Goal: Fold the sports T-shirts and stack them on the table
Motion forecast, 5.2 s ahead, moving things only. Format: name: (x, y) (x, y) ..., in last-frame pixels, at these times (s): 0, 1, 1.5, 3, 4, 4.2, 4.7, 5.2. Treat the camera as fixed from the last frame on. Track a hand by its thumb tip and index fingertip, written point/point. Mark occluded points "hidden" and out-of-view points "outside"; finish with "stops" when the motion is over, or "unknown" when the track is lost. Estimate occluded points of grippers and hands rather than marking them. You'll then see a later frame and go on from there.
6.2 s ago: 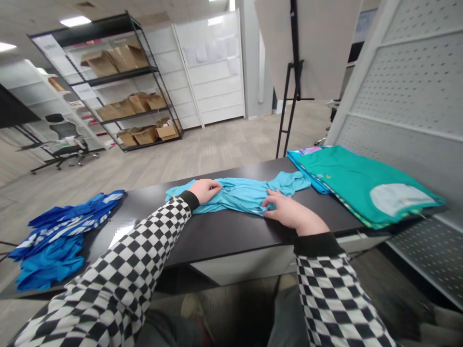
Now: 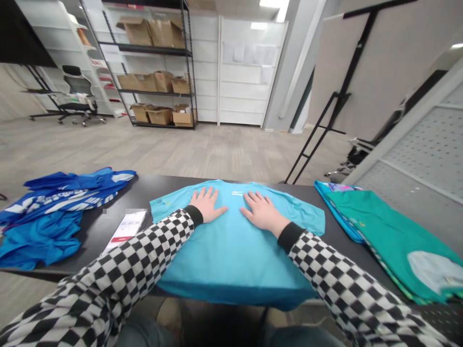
light blue sports T-shirt: (235, 246) (235, 243) (236, 242) (226, 242) (231, 240) (232, 240) stops
left hand: (227, 205)/(219, 190) (228, 200)/(220, 186) (278, 193)/(270, 188) (293, 215)/(289, 196) (300, 211)/(288, 192) stops
right hand: (242, 205)/(245, 192) (298, 189)/(296, 184) (312, 205)/(316, 208) (303, 197)/(303, 197) (322, 193)/(323, 200) (317, 199)/(321, 205) (314, 224)/(310, 212) (323, 234)/(321, 227)

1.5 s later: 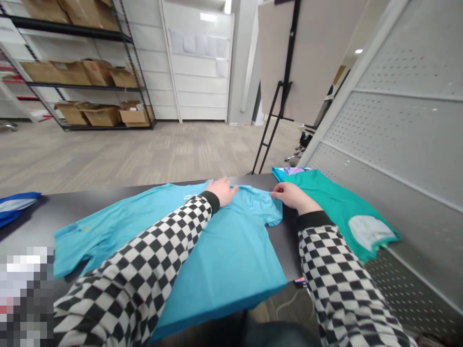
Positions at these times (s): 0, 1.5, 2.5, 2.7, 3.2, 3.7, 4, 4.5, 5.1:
light blue sports T-shirt: (199, 251) (187, 254) (190, 252) stops
left hand: (236, 187)/(230, 182) (253, 208)/(249, 188) (259, 201)/(248, 184) (260, 202)/(248, 184) (260, 202)/(250, 184) (260, 202)/(249, 184) (261, 196)/(255, 185) (263, 209)/(254, 188) (250, 194)/(247, 182)
right hand: (271, 192)/(275, 194) (263, 186)/(263, 186) (276, 180)/(278, 186) (271, 187)/(276, 191) (270, 213)/(268, 201) (280, 222)/(278, 214) (276, 210)/(279, 210) (264, 200)/(265, 189) (246, 188)/(244, 179)

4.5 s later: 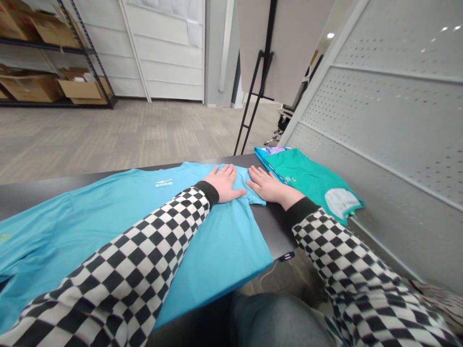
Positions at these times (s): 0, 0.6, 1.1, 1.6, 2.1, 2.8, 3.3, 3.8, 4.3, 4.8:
left hand: (247, 190)/(236, 169) (232, 176)/(229, 164) (223, 172)/(215, 161) (222, 170)/(212, 159) (223, 170)/(213, 158) (223, 171)/(213, 159) (222, 170)/(213, 159) (237, 181)/(237, 167) (237, 183)/(232, 168) (240, 185)/(233, 167)
right hand: (247, 182)/(247, 170) (228, 170)/(225, 160) (240, 170)/(246, 159) (229, 175)/(233, 163) (225, 180)/(223, 166) (241, 152)/(229, 153) (257, 150)/(246, 150) (255, 153)/(256, 149) (253, 161)/(256, 156) (246, 160)/(245, 157)

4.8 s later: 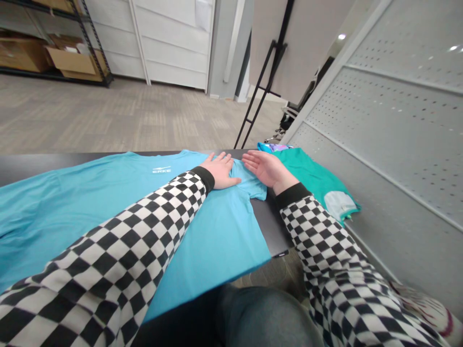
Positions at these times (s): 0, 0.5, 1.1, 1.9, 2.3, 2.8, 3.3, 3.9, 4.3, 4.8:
left hand: (242, 179)/(235, 160) (243, 177)/(234, 160) (243, 180)/(235, 160) (240, 175)/(239, 160) (241, 177)/(240, 162) (243, 181)/(237, 160) (243, 181)/(237, 162) (227, 165)/(226, 155) (231, 168)/(227, 155) (236, 173)/(238, 164)
right hand: (250, 153)/(249, 151) (250, 155)/(250, 151) (250, 151)/(250, 149) (277, 141)/(268, 144) (288, 135)/(281, 141) (260, 169)/(264, 172) (265, 180)/(269, 185) (267, 176)/(267, 181) stops

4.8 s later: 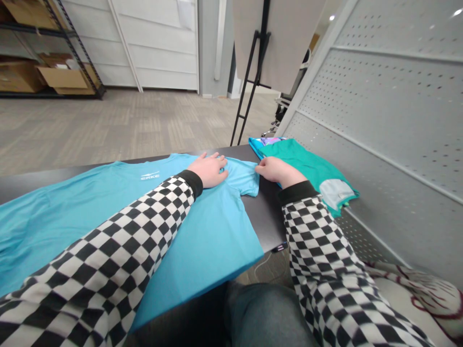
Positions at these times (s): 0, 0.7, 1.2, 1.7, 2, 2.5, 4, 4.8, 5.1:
light blue sports T-shirt: (158, 241) (157, 241) (157, 241) (158, 241) (158, 242) (155, 246) (159, 247) (142, 266) (123, 276)
left hand: (227, 171)/(229, 162) (232, 177)/(236, 165) (235, 181)/(233, 161) (233, 177)/(232, 162) (235, 180)/(232, 162) (235, 178)/(232, 161) (15, 204)/(13, 187) outside outside
right hand: (257, 168)/(258, 174) (256, 158)/(256, 162) (232, 173)/(229, 161) (239, 183)/(239, 158) (242, 181)/(241, 160) (245, 194)/(238, 178) (157, 227)/(169, 197) (156, 220)/(167, 193) (61, 202)/(65, 189)

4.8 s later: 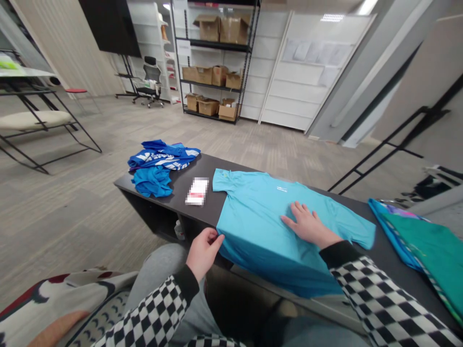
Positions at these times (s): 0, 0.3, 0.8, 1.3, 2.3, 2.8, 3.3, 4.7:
light blue sports T-shirt: (273, 231) (275, 228) (268, 219) (269, 217) (268, 216) (272, 222) (278, 222) (285, 229)
left hand: (223, 235)/(220, 237) (220, 234)/(220, 242) (225, 240)/(224, 246) (227, 245)/(227, 250) (226, 249)/(226, 251) (225, 170)/(216, 160) (231, 171)/(225, 162) (229, 175)/(219, 164)
right hand: (282, 214)/(288, 203) (257, 183)/(254, 177) (221, 178)/(223, 176) (221, 173)/(222, 174) (221, 164)/(225, 167) (222, 163)/(226, 165) (227, 163)/(228, 166) (250, 171)/(250, 173)

